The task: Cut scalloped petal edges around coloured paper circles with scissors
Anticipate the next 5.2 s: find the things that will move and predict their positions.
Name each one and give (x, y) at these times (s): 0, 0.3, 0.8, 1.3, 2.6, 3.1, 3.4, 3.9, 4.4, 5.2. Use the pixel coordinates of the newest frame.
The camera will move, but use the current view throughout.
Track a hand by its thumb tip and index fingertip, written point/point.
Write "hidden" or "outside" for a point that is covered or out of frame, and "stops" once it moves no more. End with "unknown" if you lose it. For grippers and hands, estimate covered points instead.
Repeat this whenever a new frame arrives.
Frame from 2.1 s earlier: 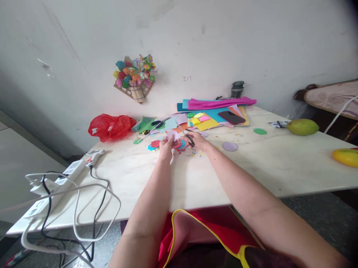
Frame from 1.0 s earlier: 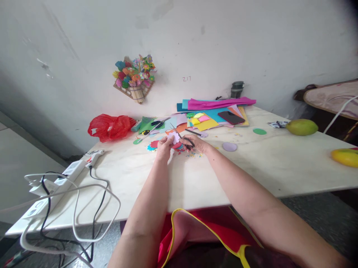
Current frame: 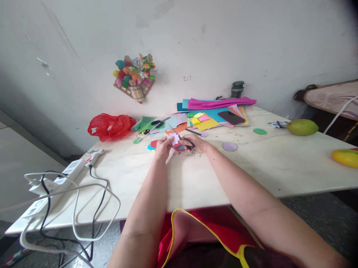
black-handled scissors: (184, 139) (184, 140) (185, 142) (186, 144) (185, 149) stops
scalloped lilac paper circle: (174, 138) (174, 139) (173, 135) (173, 133) (181, 136) stops
left hand: (174, 137)/(173, 138) (173, 137)/(173, 138) (172, 135)/(171, 137) (171, 136)/(171, 137) (176, 137)/(174, 131) (178, 138)/(176, 140) (178, 137)/(176, 140) (180, 137)/(177, 140) (180, 138)/(177, 140) (176, 135)/(175, 136)

